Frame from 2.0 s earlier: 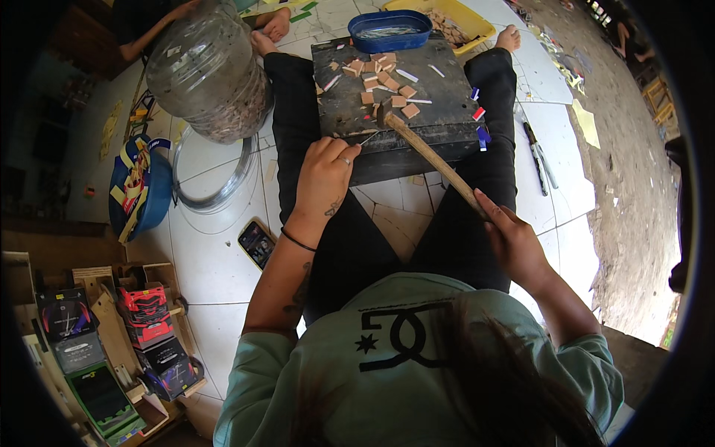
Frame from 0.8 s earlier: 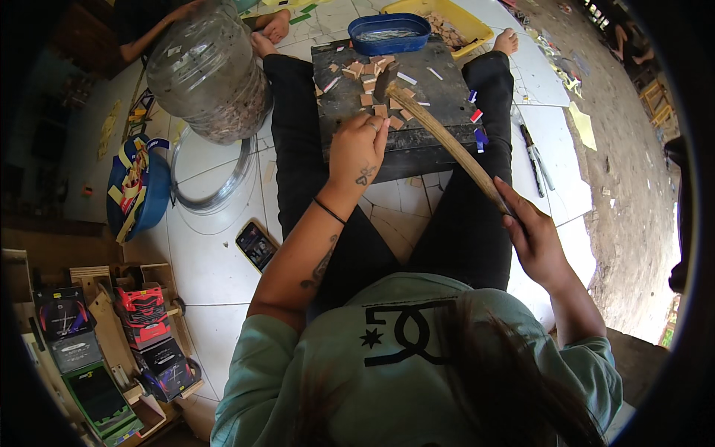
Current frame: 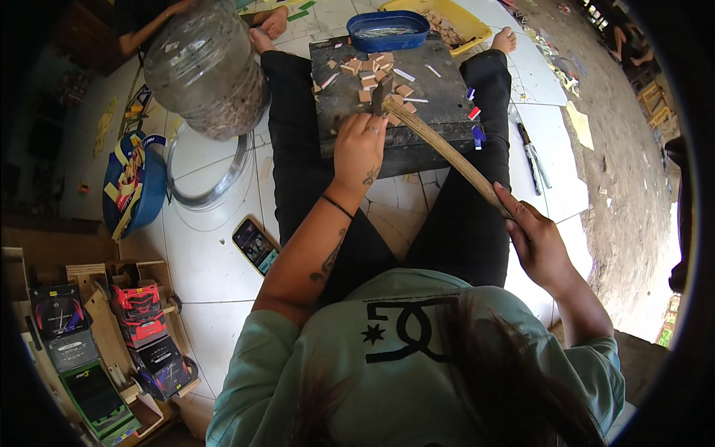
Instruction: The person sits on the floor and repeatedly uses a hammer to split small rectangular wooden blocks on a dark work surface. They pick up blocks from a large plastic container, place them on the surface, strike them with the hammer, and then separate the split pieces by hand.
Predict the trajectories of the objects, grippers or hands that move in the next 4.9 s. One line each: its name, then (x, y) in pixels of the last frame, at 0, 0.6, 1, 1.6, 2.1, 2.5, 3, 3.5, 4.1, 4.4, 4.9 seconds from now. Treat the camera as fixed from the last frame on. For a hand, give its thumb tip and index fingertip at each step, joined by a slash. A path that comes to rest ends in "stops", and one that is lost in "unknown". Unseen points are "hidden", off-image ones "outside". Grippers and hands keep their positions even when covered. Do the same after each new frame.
wooden-handled hammer: (442, 148) (465, 122) (450, 104) stops
small white-edged block: hidden hidden (372, 122) outside hidden hidden hidden hidden hidden hidden hidden
small white-edged block: hidden hidden hidden hidden (342, 101) (379, 136) (382, 137) (381, 133) (379, 130) (379, 130) (376, 123)
short metal wire pin: hidden hidden hidden hidden hidden (385, 20) (404, 14) (399, 106) (382, 119) (379, 119) (375, 120)
left hand: (385, 122)/(381, 121) (385, 125)/(380, 118) (374, 126)/(369, 119) (356, 92)/(356, 71) (348, 100)/(347, 94) (384, 138)/(383, 129) (385, 142)/(382, 135) (385, 138)/(382, 128) (378, 135)/(371, 128) stops
right hand: (510, 224)/(501, 180) (510, 203)/(505, 163) (482, 154)/(484, 125) (460, 7)/(458, 9) (384, 41)/(382, 40) (397, 25)/(398, 27) (402, 7)/(402, 7) (401, 112)/(394, 108) (391, 119)/(393, 116) (385, 120)/(388, 116) (379, 123)/(380, 116)

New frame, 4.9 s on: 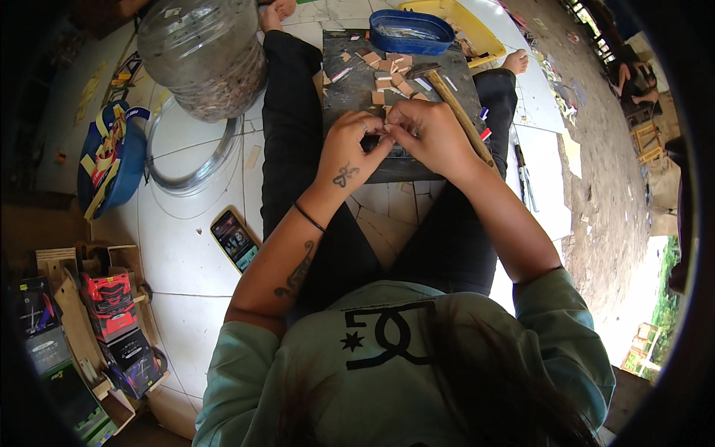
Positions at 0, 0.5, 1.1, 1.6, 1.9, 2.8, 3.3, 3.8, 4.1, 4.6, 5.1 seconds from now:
wooden-handled hammer: (468, 126) (468, 124) (458, 158) (459, 155) (468, 146) (472, 114) (479, 126) stops
small white-edged block: hidden hidden hidden hidden hidden hidden (370, 61) (367, 64) (376, 109) (388, 143) (391, 139)
short metal wire pin: hidden hidden hidden hidden hidden hidden hidden hidden (408, 36) (416, 91) (395, 130)
left hand: (388, 137)/(381, 130) (391, 132)/(384, 135) (391, 133)/(385, 135) (389, 134)/(385, 135) (389, 133)/(384, 134) (396, 138)/(392, 132) (377, 72)/(368, 59) (368, 73)/(370, 60) (376, 116)/(371, 105) (386, 150)/(381, 144) (389, 146)/(383, 142)
right hand: (391, 130)/(393, 122) (487, 177)/(493, 150) (506, 239)/(504, 201) (507, 236)/(505, 199) (509, 236)/(507, 199) (489, 158)/(494, 132) (483, 23)/(478, 24) (408, 43)/(407, 43) (411, 34)/(415, 36) (425, 79)/(421, 78) (402, 134)/(401, 129)

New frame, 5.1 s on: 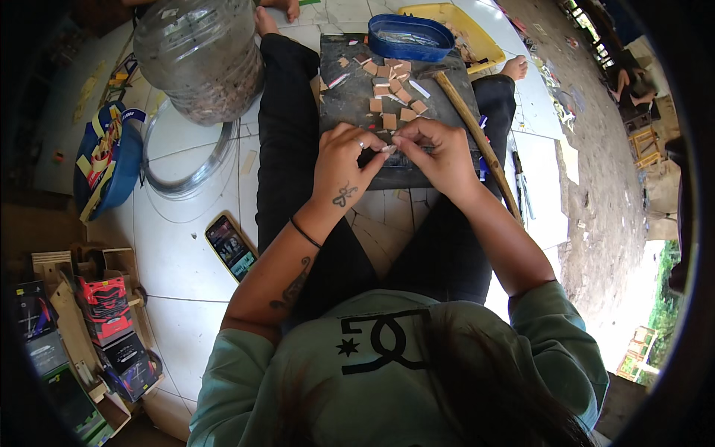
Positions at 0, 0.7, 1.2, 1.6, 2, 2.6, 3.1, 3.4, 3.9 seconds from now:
wooden-handled hammer: (476, 134) (476, 134) (476, 134) (472, 125) (461, 166) (462, 180) (463, 171) (476, 152) (445, 192)
small white-edged block: (388, 148) (389, 148) (389, 141) (392, 138) (391, 138) (391, 137) (390, 139) (378, 144) (359, 153)
short metal wire pin: (392, 139) (392, 138) (389, 136) hidden hidden hidden hidden hidden (382, 152)
left hand: (386, 155)/(379, 150) (387, 154)/(380, 152) (390, 151)/(386, 148) (394, 146)/(389, 143) (392, 145)/(388, 143) (391, 144)/(388, 141) (391, 146)/(389, 142) (376, 149)/(372, 143) (363, 157)/(361, 148)
right hand: (399, 142)/(398, 137) (400, 142)/(401, 137) (396, 143)/(397, 137) (479, 171)/(492, 140) (503, 253)/(505, 221) (505, 264)/(510, 231) (502, 259)/(505, 228) (500, 246)/(503, 219) (478, 255)/(480, 224)

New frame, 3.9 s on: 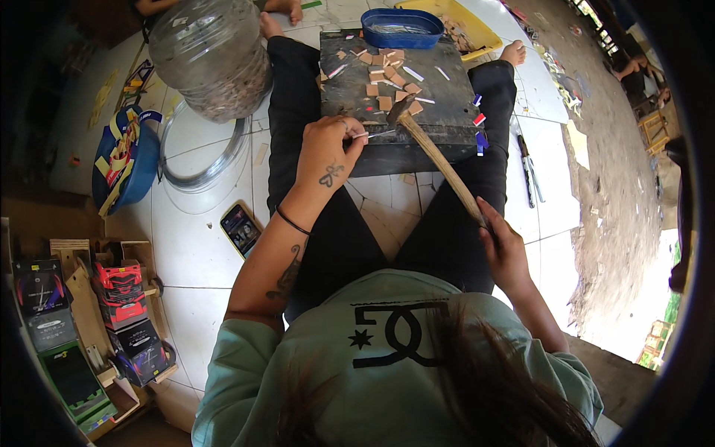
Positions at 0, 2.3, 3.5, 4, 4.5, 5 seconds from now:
wooden-handled hammer: (445, 168) (439, 156) (465, 131) (455, 138) (454, 130) (454, 129)
small white-edged block: (360, 135) hidden (373, 125) (379, 112) hidden hidden
left hand: (364, 139)/(361, 130) (380, 140)/(379, 133) (378, 130)/(372, 114) (381, 115)/(375, 116) stops
right hand: (482, 230)/(481, 197) (488, 225)/(482, 194) (497, 204)/(496, 175) (500, 217)/(498, 181) (504, 215)/(501, 173) (510, 210)/(505, 168)

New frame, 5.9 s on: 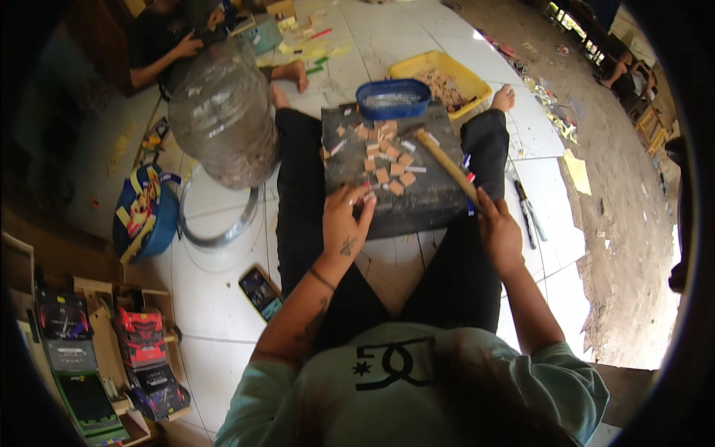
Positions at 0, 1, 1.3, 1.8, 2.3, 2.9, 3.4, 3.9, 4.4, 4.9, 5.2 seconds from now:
wooden-handled hammer: (452, 170) (458, 179) (458, 179) (458, 179) (458, 179) (458, 179) (456, 164) (440, 218) (443, 214) (446, 215) (452, 204)
small white-edged block: hidden (373, 151) (372, 150) (375, 196) (385, 202) (385, 192) stops
short metal wire pin: hidden hidden (390, 87) (390, 160) (386, 190) (385, 189) hidden hidden hidden hidden hidden
left hand: (375, 198)/(371, 195) (376, 160)/(367, 142) (373, 154)/(369, 144) (374, 201)/(374, 189) (383, 208)/(380, 202) (387, 200)/(383, 197) stops
right hand: (483, 216)/(481, 188) (392, 110)/(391, 105) (394, 91)/(395, 90) (397, 168)/(396, 165) (392, 193)/(392, 190) (390, 197)/(390, 190) (487, 231)/(489, 210) (491, 283)/(488, 252) (494, 281)/(490, 251) (492, 282)/(489, 252) (492, 267)/(489, 240)

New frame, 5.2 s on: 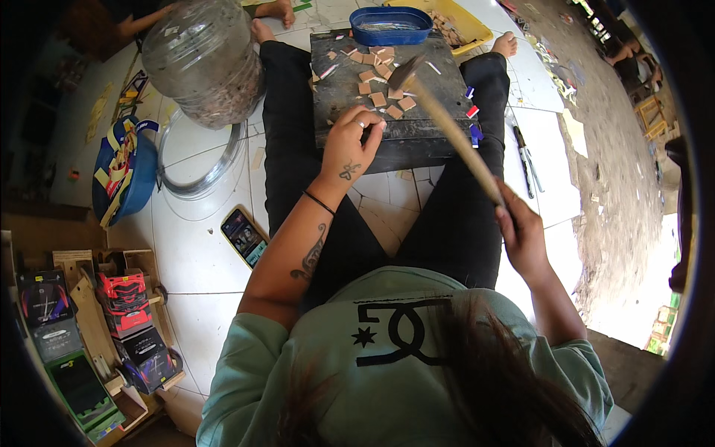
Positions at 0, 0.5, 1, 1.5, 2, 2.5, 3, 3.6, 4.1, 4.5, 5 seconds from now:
wooden-handled hammer: (456, 134) (455, 91) (466, 105) (466, 105) (466, 105) (466, 105) (466, 105) (466, 105) (466, 105) (460, 101) (456, 131)
small white-edged block: (382, 117) (397, 137) outside hidden hidden hidden hidden hidden hidden hidden hidden
small white-edged block: hidden hidden hidden (369, 85) (375, 101) (381, 128) (383, 125) (383, 123) (382, 115) stops
short metal wire pin: hidden hidden hidden hidden hidden (401, 10) (383, 113) (384, 114) (381, 111) hidden hidden
left hand: (382, 123)/(378, 121) (396, 128)/(395, 127) (366, 103)/(359, 90) (370, 90)/(362, 79) (376, 109)/(373, 101) (381, 132)/(376, 126) (382, 131)/(376, 127) (382, 130)/(375, 125) (383, 124)/(378, 120) (385, 118)/(382, 118) (383, 117)/(379, 118)
right hand: (499, 206)/(496, 176) (461, 137)/(465, 109) (437, 5)/(440, 8) (388, 36)/(389, 34) (389, 36)/(390, 35) (405, 4)/(399, 7) (393, 112)/(395, 111) (389, 114)/(393, 112) (387, 119)/(388, 111) (486, 142)/(490, 113) (500, 218)/(499, 181)

